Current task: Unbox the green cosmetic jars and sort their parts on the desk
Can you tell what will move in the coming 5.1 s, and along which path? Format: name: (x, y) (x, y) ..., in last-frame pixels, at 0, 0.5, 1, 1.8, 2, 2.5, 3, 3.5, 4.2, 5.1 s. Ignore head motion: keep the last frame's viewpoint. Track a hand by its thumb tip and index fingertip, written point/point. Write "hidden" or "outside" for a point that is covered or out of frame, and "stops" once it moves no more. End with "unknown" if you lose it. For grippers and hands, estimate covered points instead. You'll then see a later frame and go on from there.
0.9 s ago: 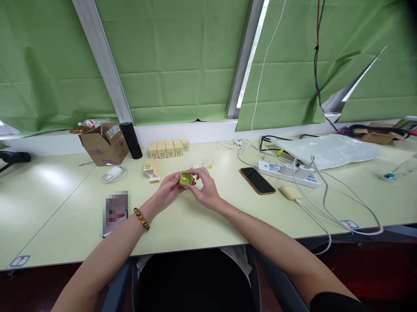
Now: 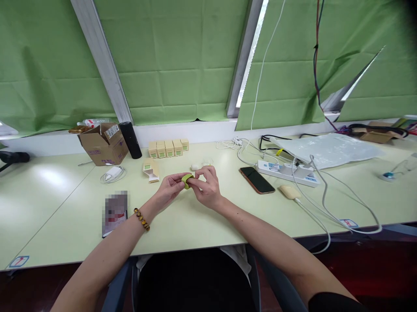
green square jar lid: (186, 180) (187, 182) (187, 180) (182, 176) (174, 171) (168, 168) (166, 168) (166, 168) (177, 173) (170, 171)
tiny yellow plastic piece: hidden hidden hidden (186, 178) hidden hidden hidden hidden hidden (182, 170)
left hand: (185, 183)/(191, 175) (186, 182)/(192, 178) (184, 180)/(190, 176) (179, 174)/(185, 172) (171, 169)/(176, 167) (165, 168)/(166, 162) (163, 167)/(163, 162) (163, 169)/(165, 161) (181, 177)/(178, 168) (166, 168)/(170, 168)
right hand: (191, 181)/(185, 182) (190, 180)/(186, 181) (189, 180)/(186, 181) (189, 182)/(187, 183) (191, 181)/(190, 183) (190, 165)/(188, 168) (189, 169)/(185, 171) (186, 170)/(184, 171) (183, 182)/(183, 175) (189, 175)/(190, 176)

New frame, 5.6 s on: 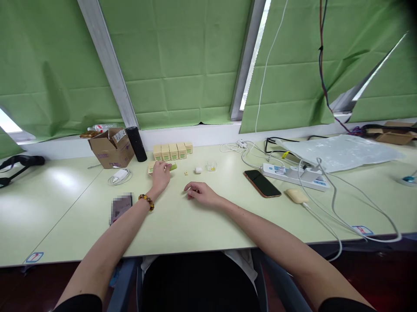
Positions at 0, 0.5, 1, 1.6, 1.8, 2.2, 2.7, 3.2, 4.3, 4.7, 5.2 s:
small beige carton with green label: (189, 148) (189, 148) (189, 148) (189, 148) (189, 148) (189, 148) (189, 148) (189, 148) (189, 149) (191, 151) (189, 182)
left hand: (171, 164)/(170, 169) (175, 173)/(173, 178) (169, 175)/(169, 179) (169, 175)/(169, 179) (168, 175)/(169, 179) (180, 179)/(176, 180) (185, 196)/(186, 192) (184, 196)/(186, 193) (185, 196)/(186, 192) (184, 196)/(186, 192) (172, 186)/(177, 174)
right hand: (188, 192)/(185, 193) (188, 193)/(184, 194) (188, 194)/(184, 194) (189, 195)/(184, 194) (189, 195)/(184, 194) (189, 192)/(185, 192) (206, 160)/(206, 163) (199, 154)/(198, 151) (191, 154)/(188, 147) (196, 153)/(195, 146) (193, 185)/(196, 169)

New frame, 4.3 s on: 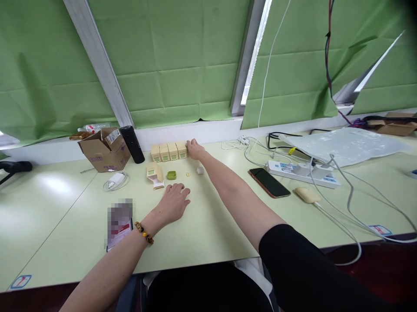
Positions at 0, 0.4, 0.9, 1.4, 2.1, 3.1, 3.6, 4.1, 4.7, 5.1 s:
small beige carton with green label: (190, 148) (192, 151) (194, 187) (191, 186) (189, 184) (194, 182) (193, 187) (191, 184) (191, 190) (194, 192)
left hand: (188, 200)/(189, 196) (187, 200)/(189, 196) (174, 189)/(178, 177) (186, 184)/(186, 179) (190, 186)/(182, 180) (190, 195)/(187, 177) (192, 195)/(188, 182) (189, 191)/(186, 174) (188, 193)/(191, 178) (193, 200)/(198, 185)
right hand: (192, 154)/(188, 146) (197, 151)/(196, 145) (197, 189)/(200, 170) (194, 186)/(196, 177) (195, 186)/(194, 181) (198, 190)/(202, 176) (192, 197)/(193, 180) (194, 188)/(195, 177) (199, 192)/(193, 183) (200, 199)/(192, 182)

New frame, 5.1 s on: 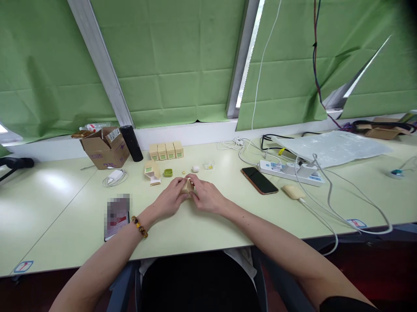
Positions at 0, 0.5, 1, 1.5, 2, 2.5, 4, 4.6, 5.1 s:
small beige carton with green label: (187, 186) (188, 190) (187, 186) (187, 182) (184, 182) (183, 180) (185, 181) (176, 170) (173, 173)
green cosmetic jar with clear base: hidden hidden hidden hidden hidden (182, 181) hidden (196, 174) (194, 187)
left hand: (186, 194)/(192, 181) (185, 198)/(191, 182) (185, 197)/(186, 180) (183, 189)/(183, 179) (183, 189)/(182, 171) (181, 187)/(181, 168) (180, 188)/(190, 173) (171, 180)/(172, 163) (172, 174)/(163, 163)
right hand: (194, 194)/(186, 178) (194, 192)/(188, 174) (193, 188)/(188, 174) (201, 175)/(194, 169) (195, 180)/(186, 175) (193, 181)/(188, 178) (190, 184)/(189, 185) (200, 168)/(203, 171) (197, 181)/(196, 180)

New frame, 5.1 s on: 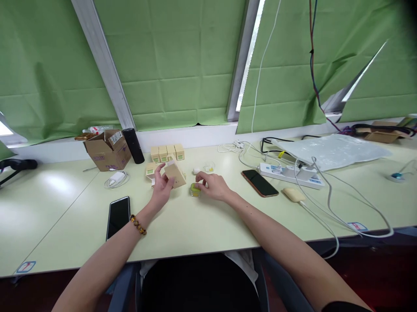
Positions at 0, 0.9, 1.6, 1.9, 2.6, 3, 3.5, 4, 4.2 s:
small beige carton with green label: (174, 175) (186, 180) (189, 178) stops
left hand: (173, 176)/(165, 165) (176, 177)/(181, 169) (185, 187)/(183, 172) (185, 188)/(182, 172) (187, 194)/(181, 173) (186, 190)/(183, 173) (185, 189)/(182, 173) (187, 195)/(183, 171) (187, 188)/(183, 172)
right hand: (197, 184)/(196, 182) (192, 187)/(186, 183) (193, 179)/(191, 176) (192, 182)/(190, 174) (190, 184)/(192, 173) (190, 185)/(192, 173) (189, 185)/(191, 174) (193, 178)/(192, 174) (193, 178)/(192, 176)

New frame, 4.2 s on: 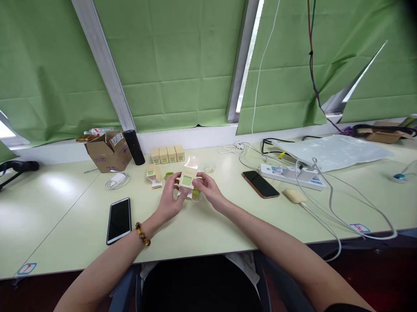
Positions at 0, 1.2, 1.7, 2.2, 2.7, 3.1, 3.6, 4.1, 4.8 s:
small beige carton with green label: (188, 176) (192, 180) (192, 181) (187, 176) (168, 171) (155, 172) (165, 164) (138, 161) (140, 178)
left hand: (187, 189)/(183, 174) (186, 186)/(185, 178) (189, 187)/(188, 192) (184, 183)/(184, 184) (170, 178)/(171, 182) (166, 179)/(165, 185) (158, 167)/(157, 177) (128, 163)/(129, 172) (137, 177)/(132, 181)
right hand: (193, 180)/(192, 177) (193, 179)/(191, 176) (193, 182)/(193, 180) (200, 173)/(199, 181) (203, 172)/(198, 177) (201, 175)/(195, 180) stops

